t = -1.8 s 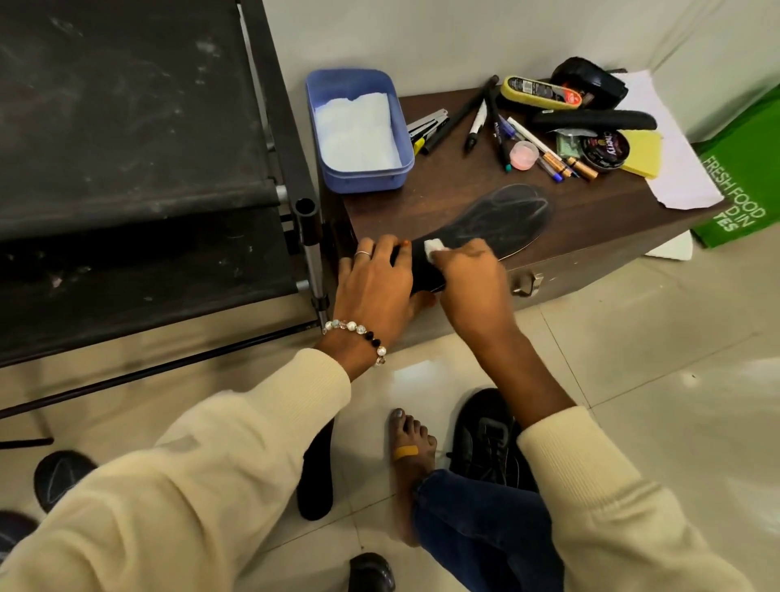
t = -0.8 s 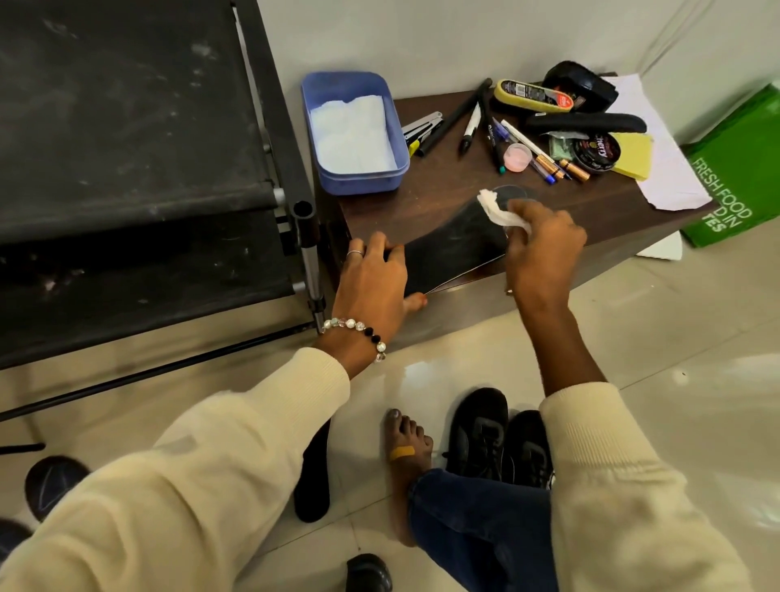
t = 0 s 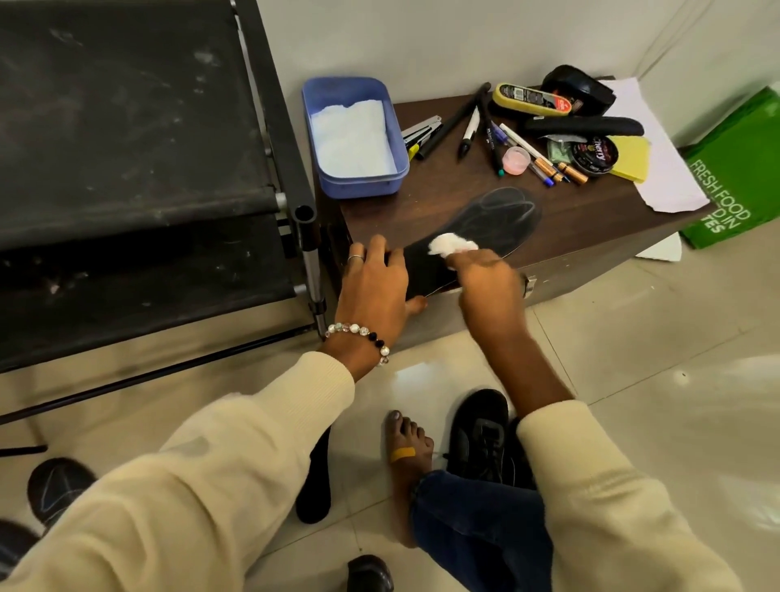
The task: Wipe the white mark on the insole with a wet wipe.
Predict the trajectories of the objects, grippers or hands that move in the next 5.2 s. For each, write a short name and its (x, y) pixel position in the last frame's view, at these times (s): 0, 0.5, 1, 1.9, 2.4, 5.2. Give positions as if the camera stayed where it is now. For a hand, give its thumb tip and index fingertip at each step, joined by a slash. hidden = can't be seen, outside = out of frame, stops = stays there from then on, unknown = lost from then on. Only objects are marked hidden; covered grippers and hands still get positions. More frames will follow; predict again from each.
white wet wipe: (451, 244) (457, 239) (476, 216) (407, 259) (409, 256) (427, 257)
black insole with white marks: (467, 231) (444, 250) (449, 249) (457, 235) stops
left hand: (421, 293)/(396, 250) (423, 293)/(396, 250) (425, 299)/(396, 245) (419, 295)/(396, 250) (423, 295)/(387, 223) (424, 293)/(396, 240)
right hand: (457, 269)/(450, 244) (467, 260)/(466, 241) (482, 232)/(484, 203) (431, 274)/(422, 267) (429, 280)/(424, 261) (449, 271)/(438, 263)

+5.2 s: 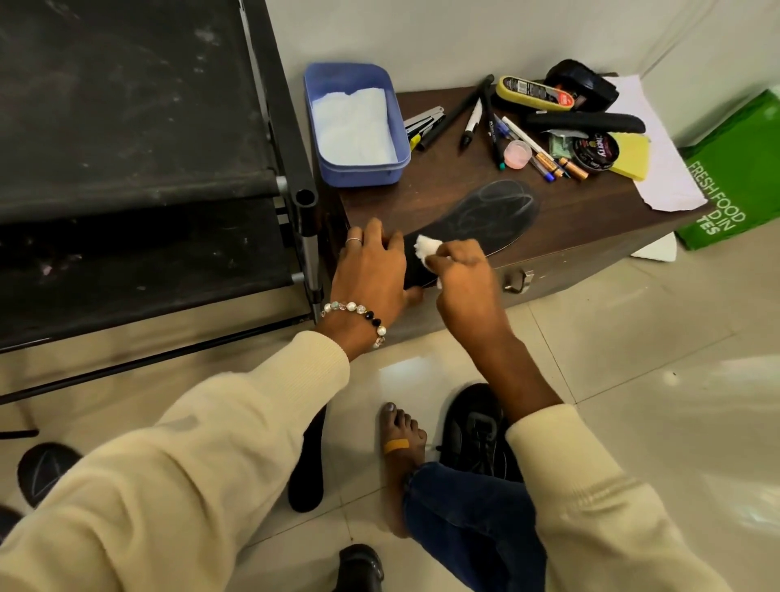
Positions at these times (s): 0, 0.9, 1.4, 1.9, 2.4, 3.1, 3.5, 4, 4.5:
white wet wipe: (427, 249) (456, 239) (448, 234) (427, 239) (428, 233) (430, 253) (433, 226) (446, 245) (465, 250)
black insole with white marks: (459, 228) (486, 222) (452, 219) (460, 215) (450, 219) (451, 226) (435, 249) (434, 250) (444, 243)
left hand: (422, 285)/(395, 231) (443, 232)/(444, 232) (436, 278)/(417, 233) (431, 281)/(416, 240) (432, 285)/(413, 242) (431, 280)/(412, 239) stops
right hand: (448, 263)/(437, 255) (451, 238)/(456, 222) (455, 239)/(445, 218) (432, 251)/(424, 236) (431, 239)/(427, 227) (443, 252)/(441, 239) (453, 225)/(445, 214) (459, 245)/(455, 228) (477, 252)/(476, 233)

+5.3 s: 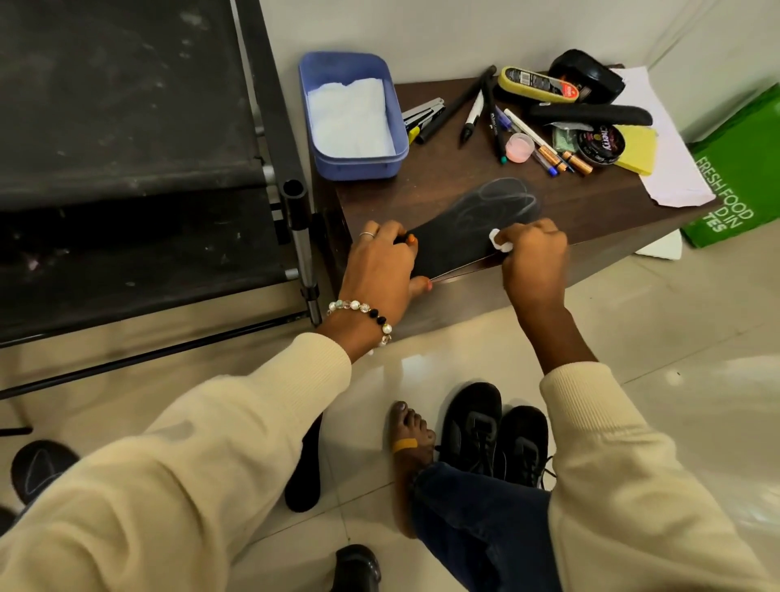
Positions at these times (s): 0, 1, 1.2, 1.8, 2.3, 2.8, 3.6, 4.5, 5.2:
white wet wipe: (498, 240) (444, 234) (455, 223) (440, 210) (447, 227) (447, 262) (494, 230) (489, 229) (459, 234)
black insole with white marks: (451, 238) (433, 248) (437, 242) (428, 238) (434, 242) (450, 234) (449, 240) (446, 240) (441, 243)
right hand: (506, 251)/(506, 227) (459, 241)/(451, 217) (470, 233)/(462, 204) (456, 210)/(450, 194) (459, 228)/(455, 210) (461, 267)/(446, 250) (506, 239)/(499, 215) (498, 237)/(497, 214) (471, 240)/(462, 217)

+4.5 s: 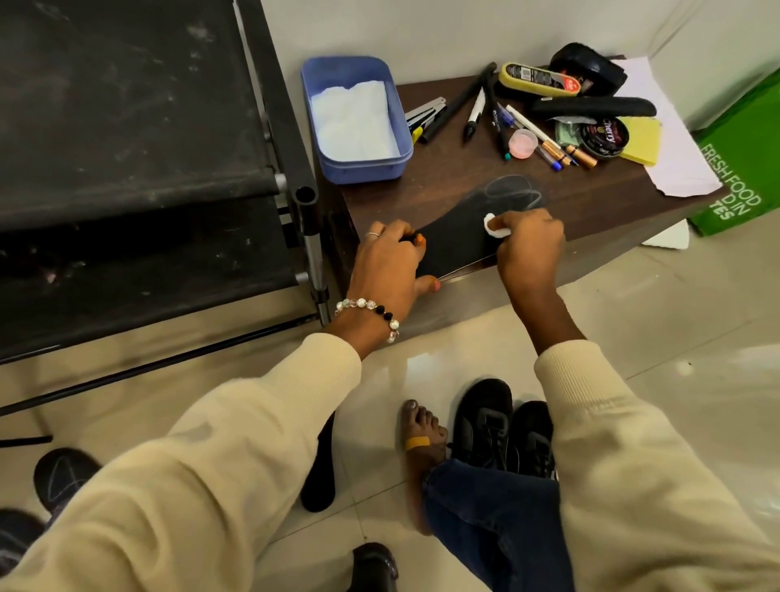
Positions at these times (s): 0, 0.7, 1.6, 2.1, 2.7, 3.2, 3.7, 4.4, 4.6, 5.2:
white wet wipe: (495, 226) (466, 231) (470, 211) (468, 191) (474, 199) (465, 222) (481, 235) (515, 231) (503, 236) (504, 233)
left hand: (439, 274)/(418, 240) (437, 270)/(418, 239) (438, 272)/(419, 236) (438, 271)/(418, 234) (438, 272)/(419, 237) (438, 271)/(420, 239) (443, 275)/(416, 244) (443, 268)/(432, 227) (435, 268)/(425, 234) (433, 272)/(420, 234)
right hand: (504, 233)/(502, 210) (478, 237)/(468, 214) (485, 216)/(476, 193) (486, 188)/(476, 171) (494, 202)/(478, 185) (483, 233)/(468, 216) (499, 242)/(484, 224) (529, 245)/(519, 217) (513, 251)/(506, 221) (518, 243)/(507, 218)

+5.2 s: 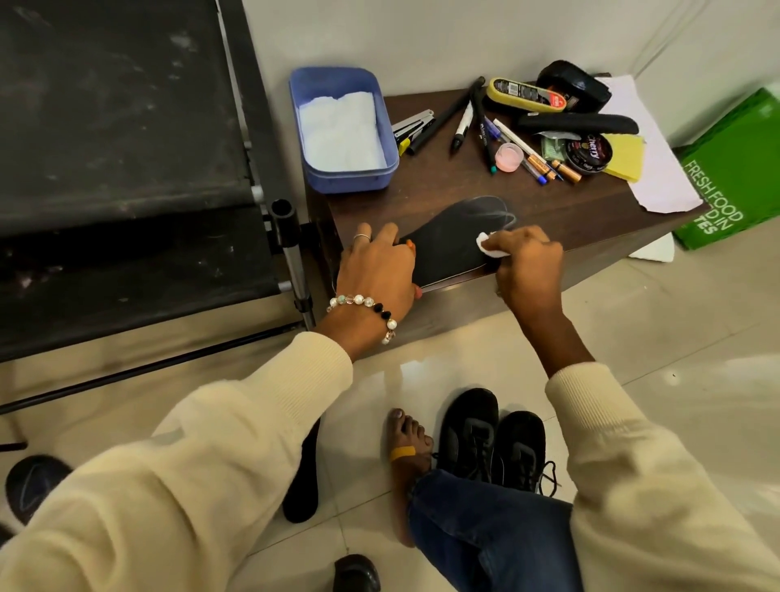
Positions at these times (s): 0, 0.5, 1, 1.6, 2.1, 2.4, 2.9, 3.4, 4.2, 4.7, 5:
white wet wipe: (489, 245) (495, 238) (471, 221) (457, 209) (457, 209) (452, 218) (445, 226) (450, 215) (447, 217) (487, 212) (458, 227)
right hand: (502, 256)/(491, 231) (505, 251)/(496, 227) (485, 227)/(476, 204) (474, 207)/(463, 192) (476, 208)/(464, 194) (472, 225)/(455, 201) (462, 237)/(446, 214) (468, 220)/(457, 198) (467, 224)/(449, 201) (504, 226)/(500, 201) (478, 238)/(461, 210)

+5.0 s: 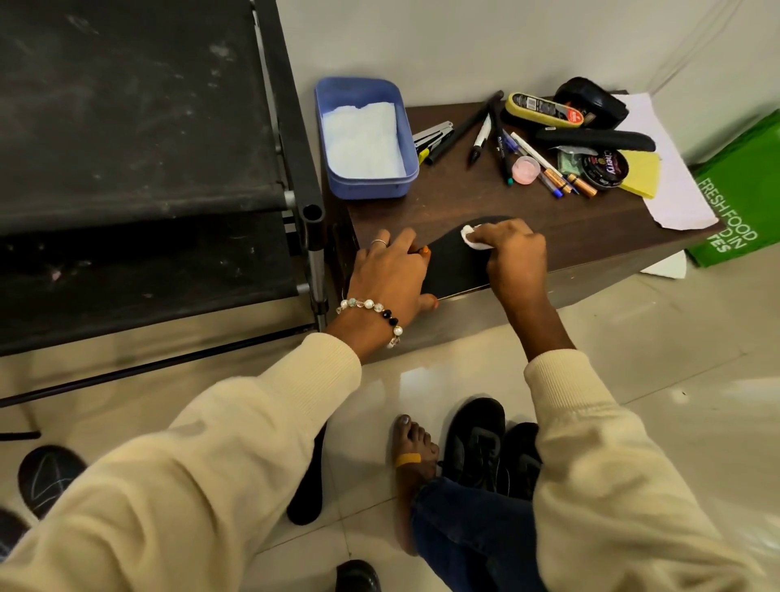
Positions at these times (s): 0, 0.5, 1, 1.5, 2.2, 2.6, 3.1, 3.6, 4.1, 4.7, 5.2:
white wet wipe: (474, 237) (498, 232) (512, 229) (521, 230) (508, 245) (509, 253) (520, 229) (488, 243) (474, 230) (489, 219) (429, 245)
black insole with white marks: (448, 262) (448, 263) (449, 263) (451, 261) (452, 261) (451, 260) (451, 259) (451, 260) (449, 261) (446, 261) (426, 270)
left hand: (436, 295)/(424, 250) (437, 295)/(423, 254) (436, 295)/(423, 252) (436, 295)/(424, 252) (435, 295)/(427, 250) (439, 295)/(428, 250) (437, 297)/(426, 253) (440, 295)/(428, 250) (441, 294)/(429, 245) (439, 296)/(420, 233) (406, 316)/(366, 227)
right hand: (494, 248)/(478, 220) (516, 248)/(505, 217) (532, 241)/(515, 216) (545, 237)/(531, 217) (521, 251)/(523, 230) (520, 263)/(523, 243) (534, 235)/(538, 219) (501, 255)/(493, 228) (490, 241)/(482, 215) (509, 233)/(501, 202) (442, 254)/(427, 238)

